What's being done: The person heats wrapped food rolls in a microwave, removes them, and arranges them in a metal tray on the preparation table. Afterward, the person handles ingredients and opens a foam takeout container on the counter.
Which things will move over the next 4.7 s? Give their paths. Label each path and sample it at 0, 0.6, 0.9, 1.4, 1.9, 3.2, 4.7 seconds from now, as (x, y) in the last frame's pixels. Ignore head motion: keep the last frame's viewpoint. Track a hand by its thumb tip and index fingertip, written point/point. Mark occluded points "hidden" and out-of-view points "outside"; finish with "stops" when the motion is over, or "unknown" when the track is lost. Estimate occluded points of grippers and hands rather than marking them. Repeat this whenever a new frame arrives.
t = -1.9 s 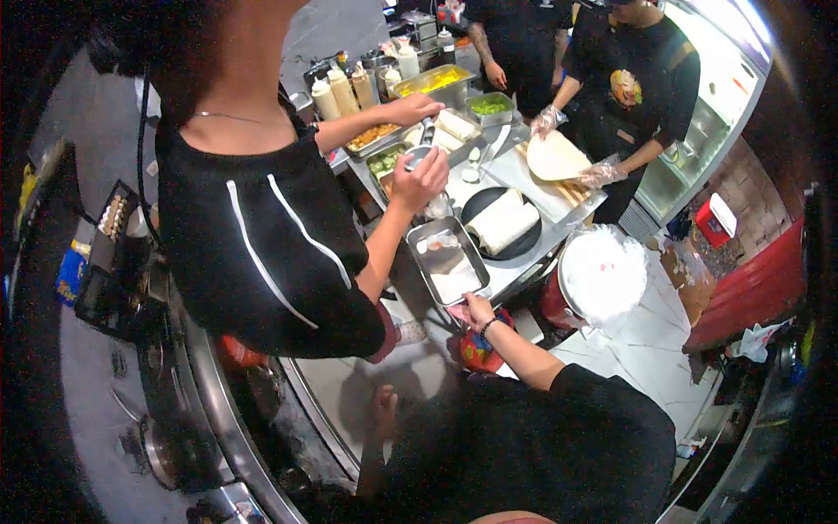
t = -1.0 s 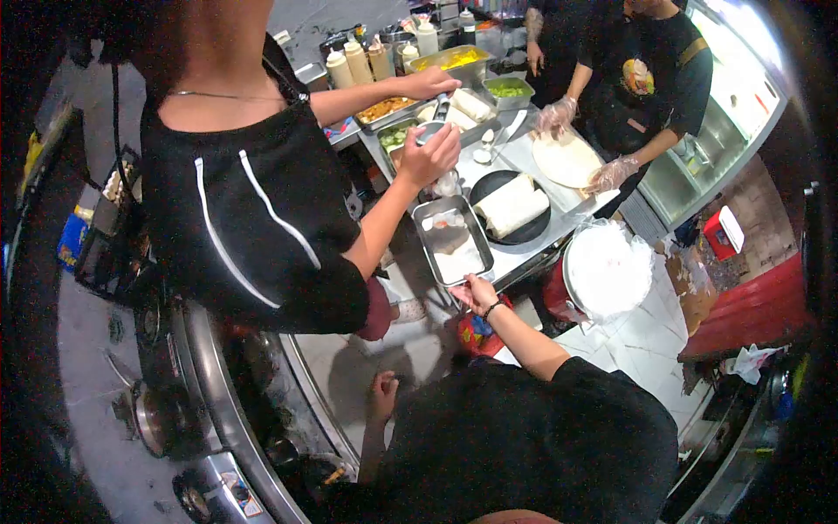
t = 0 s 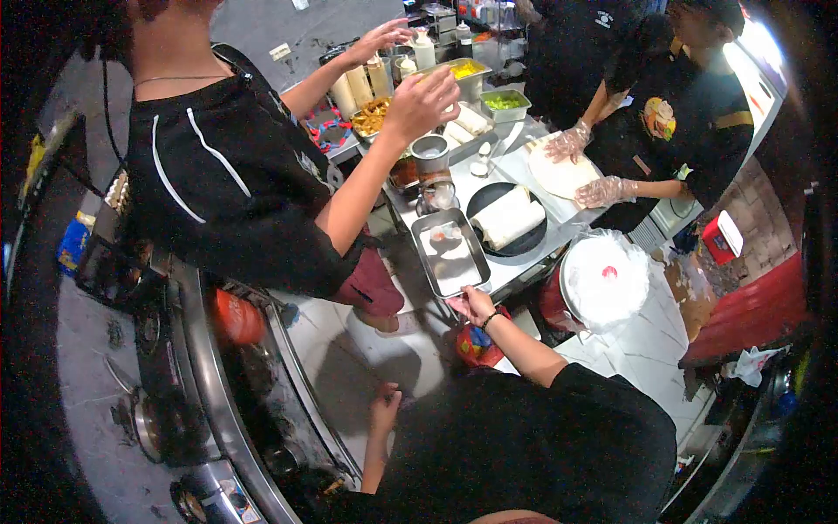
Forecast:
left hand: (400, 390)/(393, 383) (363, 488)/(368, 486) (378, 498)/(381, 495) (389, 489)/(391, 487) (395, 500)/(396, 498) (273, 264)/(275, 257) (459, 116)/(472, 99)
right hand: (462, 283)/(455, 291) (470, 298)/(465, 308) (477, 311)/(475, 316) (462, 320)/(461, 325) (467, 324)/(469, 328) (321, 219)/(324, 212) (429, 88)/(436, 89)

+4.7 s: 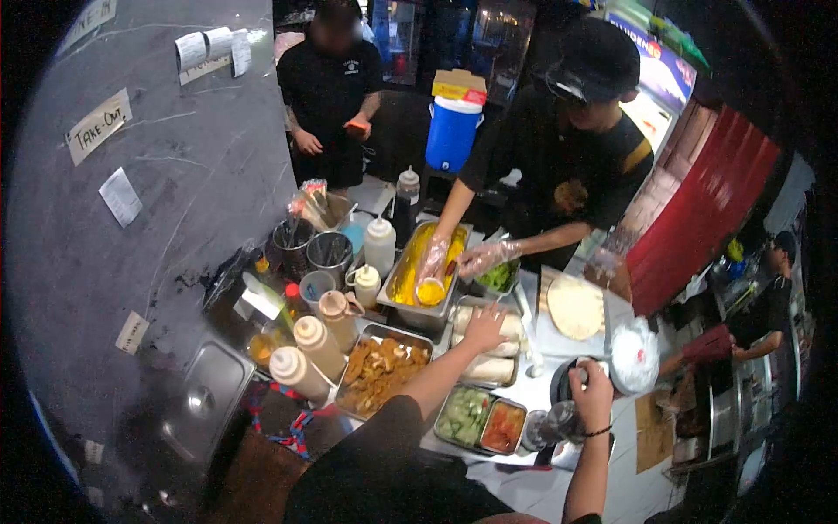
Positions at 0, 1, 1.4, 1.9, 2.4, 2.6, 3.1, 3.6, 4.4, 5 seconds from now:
left hand: (507, 335)/(504, 303) (513, 331)/(504, 302) (517, 326)/(505, 300) (518, 326)/(505, 301) (519, 332)/(508, 301) (519, 333)/(507, 298) (522, 312)/(519, 283) (356, 92)/(331, 59) (357, 101)/(342, 71) (336, 110)/(312, 82)

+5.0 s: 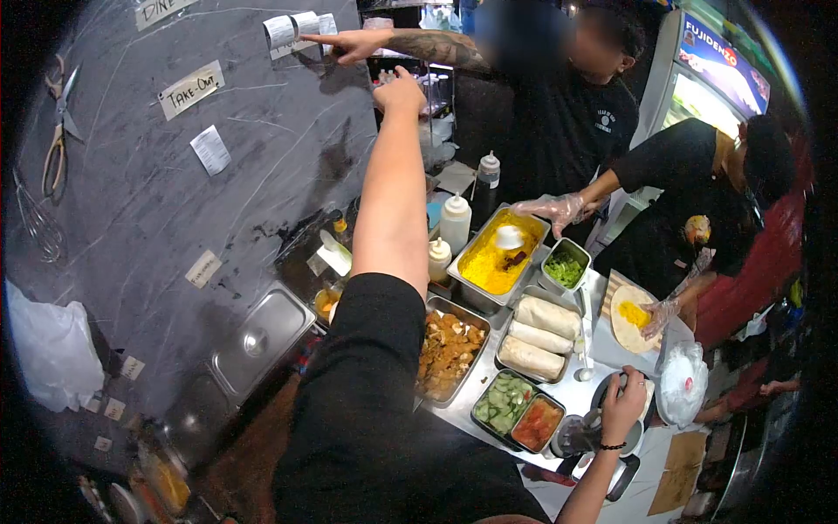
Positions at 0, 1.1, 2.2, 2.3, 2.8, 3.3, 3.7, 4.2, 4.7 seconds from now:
wrapped tortilla roll: (546, 317) (546, 317) (546, 317) (546, 317) (561, 319) (563, 318) (553, 328) (539, 336) (542, 337)
left hand: (419, 90)/(397, 64) (571, 259)/(569, 253) (570, 295)/(581, 289) (555, 316)/(569, 302) (546, 332)/(559, 303) (552, 331)/(561, 302) (563, 334)/(556, 319) (550, 328)/(548, 333) (555, 331)/(550, 330)
right hand: (616, 375)/(626, 367) (617, 374)/(628, 366) (644, 410)/(662, 397) (646, 430)/(663, 416) (641, 468)/(656, 459) (642, 459)/(659, 448) (622, 452)/(636, 441) (573, 442)/(584, 429) (571, 442)/(581, 431)

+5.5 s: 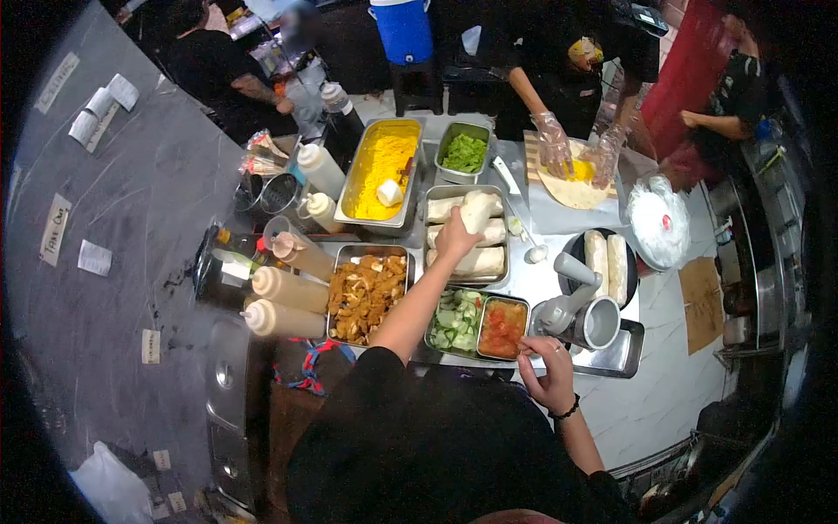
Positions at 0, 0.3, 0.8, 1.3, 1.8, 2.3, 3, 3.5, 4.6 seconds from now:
wrapped tortilla roll: (470, 217) (466, 223) (466, 223) (461, 232) stops
white foam takeout container: hidden hidden hidden hidden (200, 83) (200, 83) (200, 83) (180, 176) (130, 335)
left hand: (485, 235)/(457, 208) (484, 241)/(455, 205) (480, 244)/(454, 203) (445, 313)/(440, 294) (420, 308)/(408, 289) (315, 167)/(290, 151) (237, 100)/(208, 126) (219, 132)/(194, 139) (193, 253)/(198, 236)
right hand: (521, 355)/(525, 339) (521, 358)/(525, 340) (505, 356)/(507, 336) (492, 353)/(493, 336) (467, 371)/(462, 354) (474, 360)/(473, 342) (467, 351)/(467, 332) (467, 370)/(464, 354) (483, 398)/(479, 382)

